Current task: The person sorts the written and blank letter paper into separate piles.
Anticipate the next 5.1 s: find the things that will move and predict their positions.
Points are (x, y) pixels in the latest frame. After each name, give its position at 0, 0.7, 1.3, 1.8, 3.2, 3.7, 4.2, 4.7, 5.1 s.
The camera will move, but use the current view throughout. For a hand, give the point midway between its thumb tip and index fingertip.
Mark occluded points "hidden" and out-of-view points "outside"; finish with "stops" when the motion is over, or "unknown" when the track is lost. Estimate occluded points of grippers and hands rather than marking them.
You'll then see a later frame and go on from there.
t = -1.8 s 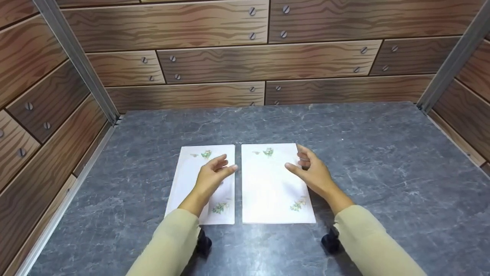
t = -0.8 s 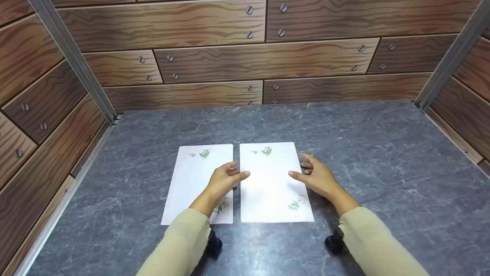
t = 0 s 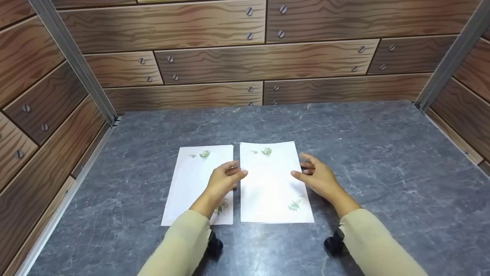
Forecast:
blank floral letter paper: (273, 182) (273, 181) (272, 178) (266, 174) (227, 176) (214, 177) (203, 178) (201, 180) (202, 182)
left hand: (250, 169) (249, 176) (248, 178) (241, 175) (205, 177) (192, 178) (182, 179) stops
right hand: (303, 166) (307, 168) (306, 169) (301, 166) (264, 166) (252, 168) (243, 170) (240, 173) (239, 174)

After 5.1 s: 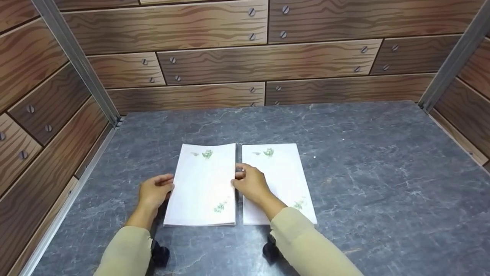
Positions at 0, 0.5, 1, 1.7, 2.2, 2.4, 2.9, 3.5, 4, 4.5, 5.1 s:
left hand: (183, 182) (183, 183) (182, 181) (181, 165) (191, 159) (200, 157) (219, 159) (236, 163) (246, 165) (250, 168) (251, 169)
right hand: (241, 175) (243, 175) (243, 172) (247, 160) (259, 155) (264, 154) (281, 154) (299, 155) (309, 159) (312, 163) (311, 163)

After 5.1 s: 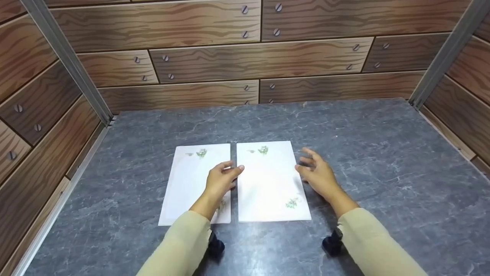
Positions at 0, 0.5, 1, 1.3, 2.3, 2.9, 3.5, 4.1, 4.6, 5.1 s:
blank floral letter paper: (269, 180) (269, 180) (269, 180) (270, 180) (270, 178) (264, 176) (251, 173) (229, 172) (211, 174) (202, 177)
left hand: (245, 166) (245, 167) (244, 167) (244, 169) (246, 171) (241, 169) (227, 167) (206, 169) (189, 170) (180, 172)
right hand: (305, 160) (306, 160) (305, 161) (305, 160) (305, 164) (300, 163) (287, 162) (266, 164) (250, 167) (242, 170)

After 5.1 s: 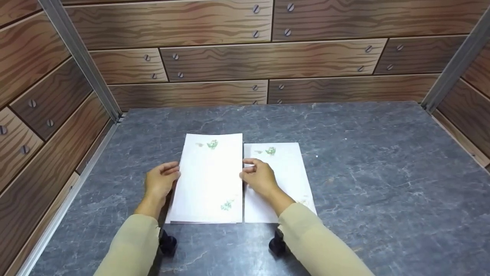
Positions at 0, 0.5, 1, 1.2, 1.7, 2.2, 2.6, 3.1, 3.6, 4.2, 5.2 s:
left hand: (188, 170) (187, 173) (185, 174) (185, 173) (185, 169) (190, 161) (197, 157) (218, 154) (235, 156) (249, 163) (253, 167)
right hand: (249, 170) (246, 171) (244, 172) (245, 172) (246, 167) (256, 154) (270, 147) (282, 147) (294, 150) (307, 157) (311, 165)

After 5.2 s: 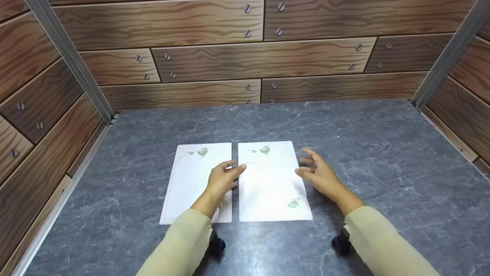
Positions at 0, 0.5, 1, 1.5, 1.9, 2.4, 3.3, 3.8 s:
written floral letter paper: (271, 180) (271, 180) (272, 180) (271, 180) (272, 177) (285, 175) (315, 174) (327, 174)
left hand: (247, 166) (248, 166) (247, 172) (247, 175) (248, 175) (260, 173) (287, 170) (299, 173)
right hand: (304, 163) (306, 162) (305, 163) (306, 166) (305, 170) (317, 168) (345, 166) (357, 168)

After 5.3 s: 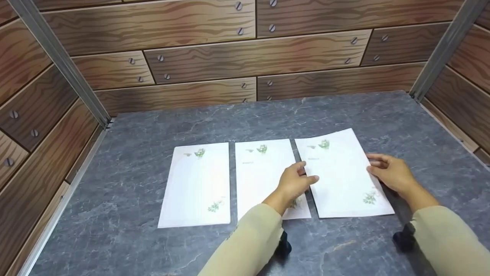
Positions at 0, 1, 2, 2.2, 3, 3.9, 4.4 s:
left hand: (316, 172) (317, 169) (275, 153) (266, 153) (248, 157) (243, 162) (243, 163)
right hand: (369, 165) (372, 154) (354, 144) (344, 145) (310, 151) (306, 157) (306, 157)

